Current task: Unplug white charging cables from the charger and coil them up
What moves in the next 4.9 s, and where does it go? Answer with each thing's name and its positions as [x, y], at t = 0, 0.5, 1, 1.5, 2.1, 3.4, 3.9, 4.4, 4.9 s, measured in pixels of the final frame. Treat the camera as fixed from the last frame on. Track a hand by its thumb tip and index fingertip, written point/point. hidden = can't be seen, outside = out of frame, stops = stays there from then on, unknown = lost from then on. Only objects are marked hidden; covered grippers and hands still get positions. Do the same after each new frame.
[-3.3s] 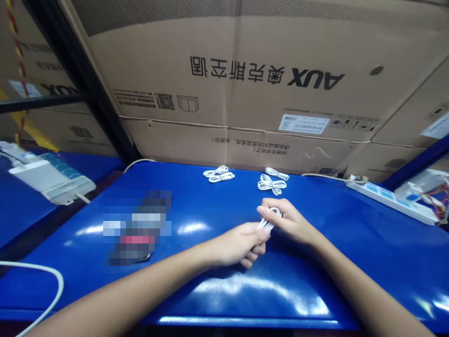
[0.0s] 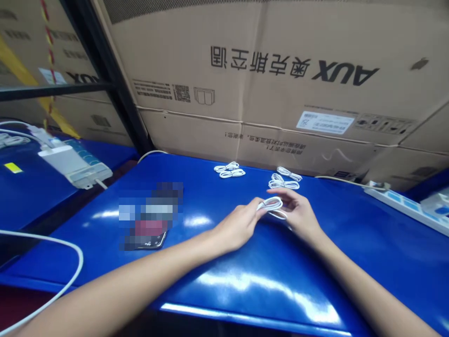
white charging cable: [269, 207] [264, 204] [263, 198] [260, 199] [271, 214] [272, 210] [266, 207] stops
left hand: [267, 210]/[272, 210] [260, 207]/[261, 213] [263, 201]/[264, 212] [260, 200]/[261, 210] [271, 213]/[267, 228] [269, 216]/[266, 227] [268, 209]/[263, 223] [266, 213]/[260, 225] [273, 215]/[256, 227]
right hand: [267, 208]/[266, 194] [262, 210]/[265, 197] [267, 207]/[266, 194] [265, 211]/[266, 185] [267, 223]/[264, 211] [266, 210]/[266, 205] [269, 206]/[266, 202] [268, 208]/[264, 208] [264, 219]/[263, 213]

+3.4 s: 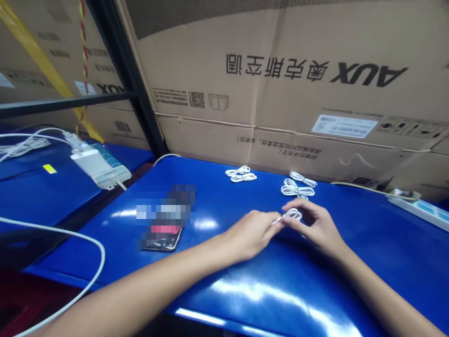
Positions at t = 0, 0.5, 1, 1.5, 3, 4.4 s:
white charging cable: [288, 217] [282, 214] [282, 216] [281, 218] [280, 219] [276, 222]
black twist tie: hidden [279, 213] [279, 215] [279, 216] [278, 219] [274, 222]
left hand: [284, 223]/[281, 234] [284, 216]/[278, 231] [281, 221]/[275, 233] [289, 222]/[271, 235] [284, 214]/[272, 221] unknown
right hand: [282, 217]/[281, 211] [285, 213]/[281, 208] [284, 215]/[279, 214] [279, 226]/[278, 219] [279, 226]/[279, 219] [278, 225]/[277, 227]

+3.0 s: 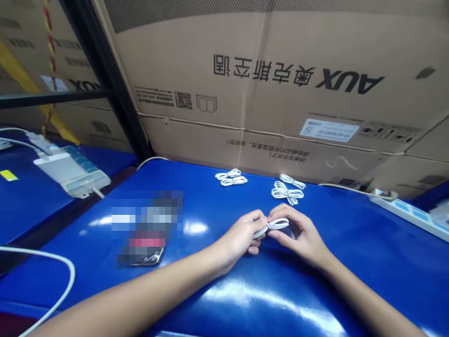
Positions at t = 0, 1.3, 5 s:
white charging cable: [270, 227] [264, 229] [231, 186]
white charging cable: [288, 194] [288, 194] [267, 228]

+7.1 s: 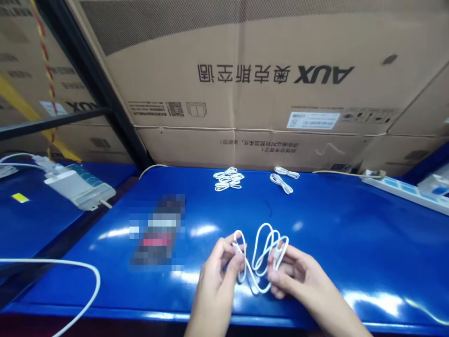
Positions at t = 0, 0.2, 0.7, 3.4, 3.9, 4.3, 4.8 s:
white charging cable: [261, 261] [261, 268] [275, 276] [327, 306] [286, 257] [278, 255] [274, 254]
left hand: [247, 249]/[241, 261] [235, 249]/[228, 264] [210, 240]/[207, 250] [143, 188]/[135, 189] [280, 282]/[289, 280] [275, 280]/[284, 281] [256, 261]/[264, 255]
right hand: [265, 273]/[262, 263] [274, 281]/[267, 275] [345, 296]/[335, 310] [424, 240]/[416, 243] [311, 268]/[312, 275] [283, 242]/[284, 248] [288, 263]/[278, 249]

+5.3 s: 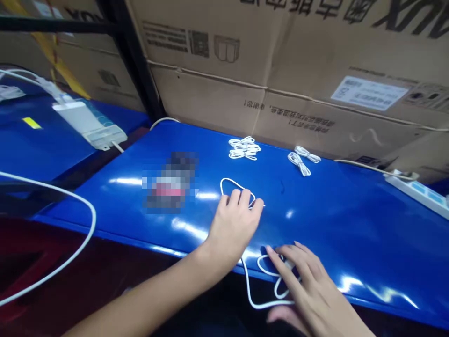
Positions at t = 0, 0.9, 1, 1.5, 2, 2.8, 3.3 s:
white charging cable: [258, 257] [261, 241] [261, 221] [255, 213] [284, 223] [254, 283] [326, 325]
left hand: [254, 208]/[256, 207] [230, 213]/[232, 218] [231, 216]/[231, 222] [238, 263]/[230, 266] [251, 286]/[250, 285] [237, 233]/[233, 241] unknown
right hand: [274, 306]/[267, 251] [235, 280]/[234, 258] [252, 244]/[245, 221] [257, 214]/[263, 186] [292, 203]/[280, 206] [236, 305]/[240, 281] [287, 311]/[305, 293]

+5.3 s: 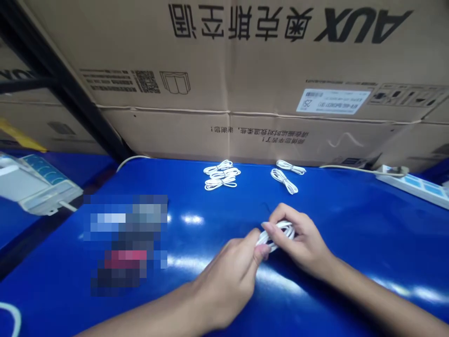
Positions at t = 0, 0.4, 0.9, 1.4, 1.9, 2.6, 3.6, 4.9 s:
white charging cable: [274, 236] [277, 249] [249, 206] [250, 208] [258, 216] [251, 216] [257, 235] [261, 230]
black twist tie: [267, 209] [267, 209] [267, 209] [266, 216] [266, 225] [258, 232] [259, 227] hidden
right hand: [265, 227]/[270, 235] [269, 229]/[287, 248] [288, 186]/[284, 188] [271, 231]/[267, 219] [271, 220]/[266, 229] [265, 227]/[259, 232] [266, 222]/[266, 234] [264, 222]/[270, 213]

